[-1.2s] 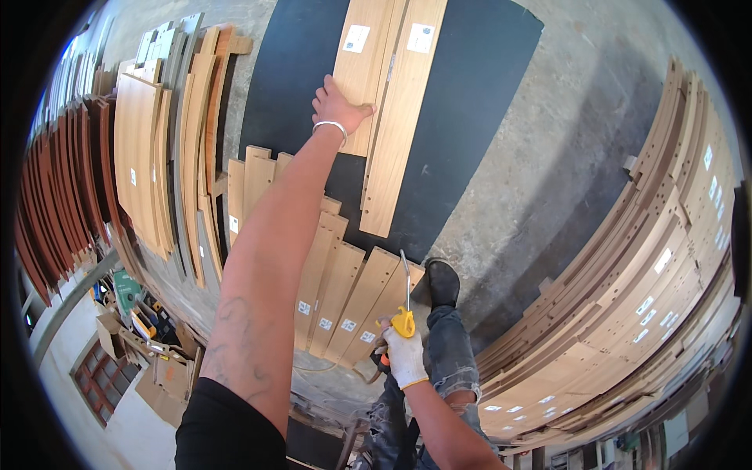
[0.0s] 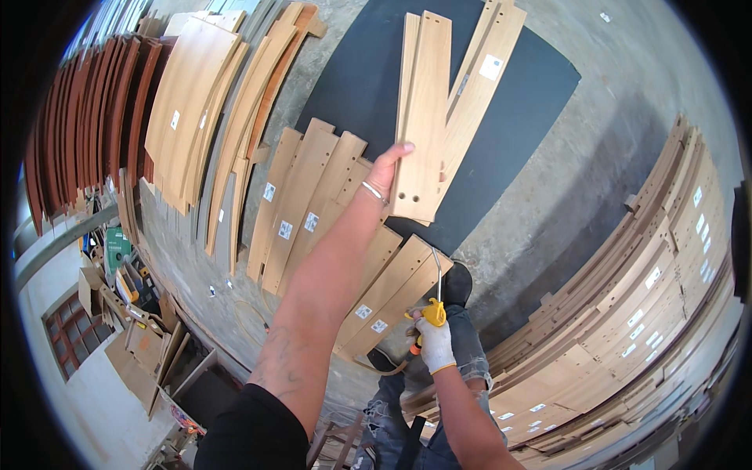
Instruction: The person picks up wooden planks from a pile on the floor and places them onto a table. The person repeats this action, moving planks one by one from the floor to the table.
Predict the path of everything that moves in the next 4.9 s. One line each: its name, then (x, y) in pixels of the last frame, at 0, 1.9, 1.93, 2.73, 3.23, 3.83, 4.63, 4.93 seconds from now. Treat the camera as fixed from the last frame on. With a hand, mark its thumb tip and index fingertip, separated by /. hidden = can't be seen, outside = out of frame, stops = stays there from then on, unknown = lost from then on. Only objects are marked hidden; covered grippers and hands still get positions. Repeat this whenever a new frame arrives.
yellow air blow gun: (434, 314) (468, 330) (467, 329) (446, 317) (357, 378) (340, 418) (337, 416) (345, 412)
bundle of short wooden planks: (423, 123) (222, 155) (241, 146) (213, 260) (220, 407) outside outside outside
left hand: (411, 144)/(437, 148) (350, 139)/(316, 108) (352, 137)/(318, 110) (311, 213)/(280, 204) (256, 376)/(249, 376) (321, 454)/(318, 454) outside outside
right hand: (415, 316)/(415, 311) (447, 331)/(444, 330) (447, 332)/(444, 331) (428, 328)/(426, 329) (357, 388)/(360, 386) (344, 420)/(344, 421) (342, 420)/(344, 418) (349, 416)/(350, 413)

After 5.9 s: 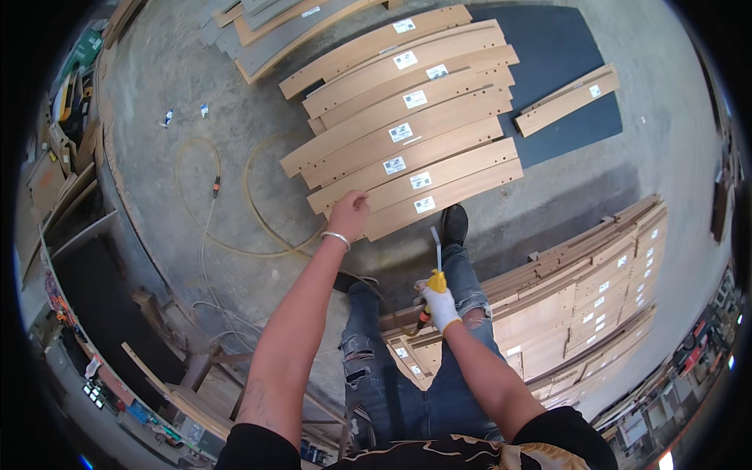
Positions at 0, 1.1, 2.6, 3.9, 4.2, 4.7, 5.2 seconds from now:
yellow air blow gun: (436, 282) (468, 254) (398, 285) (349, 279) (285, 330) (301, 310) (373, 288)
long labelled wooden plank: (421, 181) (422, 184) (403, 196) (250, 268) (228, 246) (171, 202) (183, 230)
left hand: (366, 205)/(362, 197) (418, 195)/(403, 172) (403, 221)/(390, 199) (254, 275)/(240, 258) (242, 265)/(220, 246) (187, 198)/(179, 196) (193, 256)/(174, 247)
right hand: (420, 287)/(419, 287) (454, 248)/(445, 248) (385, 288)/(381, 292) (327, 287)/(325, 294) (279, 345)/(285, 346) (294, 326)/(297, 326) (350, 284)/(342, 286)

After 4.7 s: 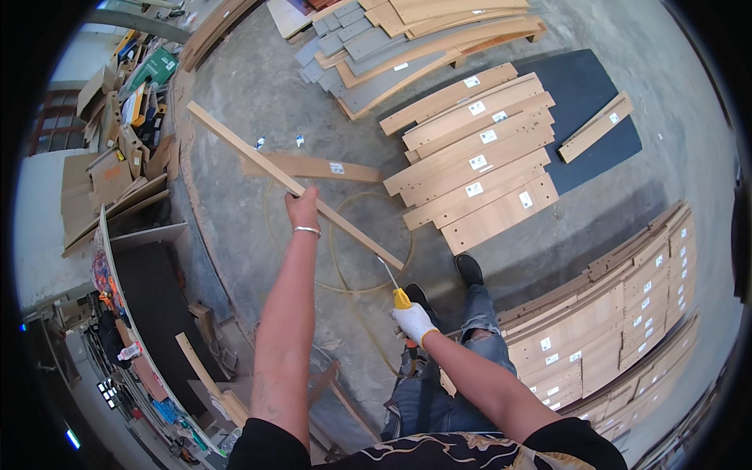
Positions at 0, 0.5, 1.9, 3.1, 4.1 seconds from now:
yellow air blow gun: (401, 300) (467, 277) (342, 241) (388, 288) (507, 379)
long labelled wooden plank: (298, 190) (292, 225) (310, 207) (215, 368) (279, 411)
left hand: (317, 188)/(305, 188) (298, 249)/(279, 238) (304, 218)/(303, 202) (239, 379)/(222, 378) (293, 423)/(275, 418)
right hand: (393, 313)/(394, 316) (448, 274)/(441, 277) (331, 239)/(326, 245) (375, 299)/(378, 297) (481, 363)/(479, 367)

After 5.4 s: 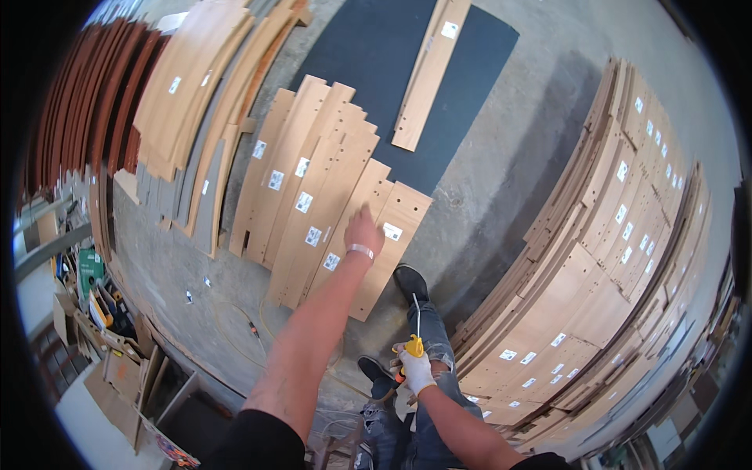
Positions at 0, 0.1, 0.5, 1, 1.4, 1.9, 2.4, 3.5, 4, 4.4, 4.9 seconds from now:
yellow air blow gun: (415, 347) (409, 342) (394, 336) (400, 326) (422, 324) (453, 250) (427, 305) (408, 325) (368, 361) (339, 408) (342, 450)
pair of wooden planks with drilled holes: (430, 68) (430, 68) (433, 69) (434, 99) (403, 154) (354, 264) (351, 269) (234, 332) (237, 410) outside outside
left hand: (381, 229)/(367, 205) (405, 177)/(387, 152) (423, 107)/(394, 88) (415, 152)/(416, 156) (393, 208)/(406, 217) (376, 311)/(378, 303) (381, 331)/(380, 316) (298, 307)/(267, 283) (281, 385)/(261, 371) (282, 455)/(266, 451) (297, 463)/(293, 460)
right hand: (399, 349)/(397, 347) (393, 344)/(392, 344) (381, 335)/(378, 336) (384, 325)/(383, 325) (406, 323)/(405, 322) (435, 260)/(432, 263) (410, 309)/(404, 310) (394, 333)/(391, 333) (361, 372)/(361, 373) (347, 420)/(350, 419) (349, 455)/(351, 453)

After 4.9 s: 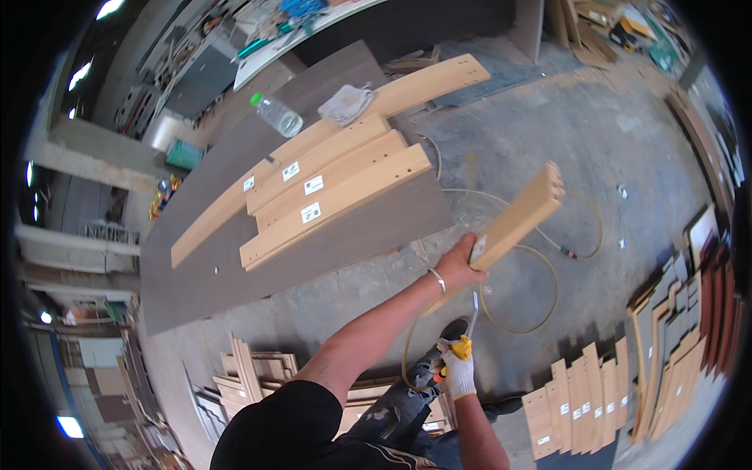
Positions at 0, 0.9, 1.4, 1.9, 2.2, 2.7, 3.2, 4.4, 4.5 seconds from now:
yellow air blow gun: (462, 348) (503, 358) (505, 363) (509, 362) (509, 359) (506, 366) (506, 385) (486, 424) (489, 428)
pair of wooden planks with drilled holes: (493, 241) (357, 237) (356, 233) (357, 235) (348, 226) (342, 227) (330, 221) hidden hidden
left hand: (489, 275)/(482, 244) (371, 252)/(362, 222) (345, 255)/(340, 216) (349, 260)/(346, 223) (336, 250)/(334, 218) (323, 251)/(325, 219) (315, 246)/(309, 211) (518, 367)/(531, 358) (529, 380)/(539, 373)
right hand: (445, 346)/(444, 344) (491, 354)/(489, 352) (490, 356)/(490, 354) (492, 357)/(490, 353) (491, 357)/(489, 352) (490, 360)/(492, 356) (495, 375)/(492, 372) (489, 414)/(489, 410) (494, 419)/(493, 414)

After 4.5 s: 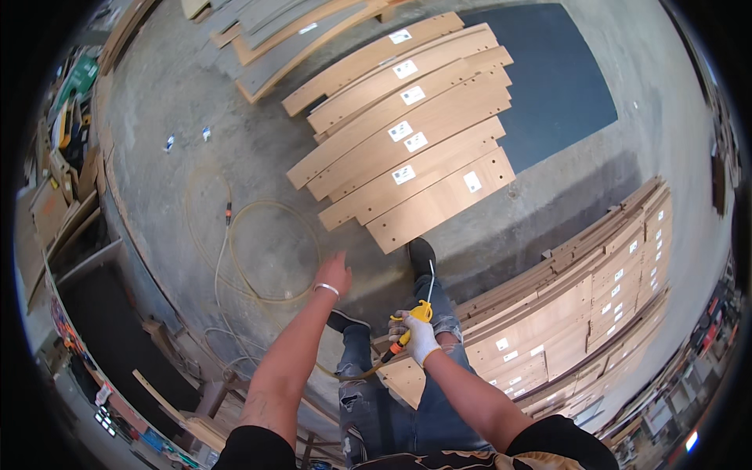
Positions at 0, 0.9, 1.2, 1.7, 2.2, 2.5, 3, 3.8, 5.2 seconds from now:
yellow air blow gun: (421, 313) (421, 303) (417, 301) (417, 299) (425, 301) (426, 311) (415, 317) (420, 310) (332, 348)
pair of long wooden planks: (397, 126) (403, 122) (390, 109) (401, 136) (411, 168) (397, 183) (381, 172) (282, 200) (238, 384)
left hand: (349, 269)/(343, 249) (392, 161)/(382, 136) (358, 144)/(346, 119) (376, 167)/(371, 168) (402, 204)/(396, 203) (393, 214)/(385, 207) (365, 228)/(356, 194) (347, 195)/(322, 166) (268, 398)/(248, 388)
right hand: (404, 313)/(397, 314) (406, 304)/(401, 302) (402, 301)/(397, 300) (402, 298)/(398, 297) (409, 304)/(406, 302) (409, 313)/(405, 310) (397, 319)/(394, 318) (404, 312)/(400, 312) (336, 353)/(337, 353)

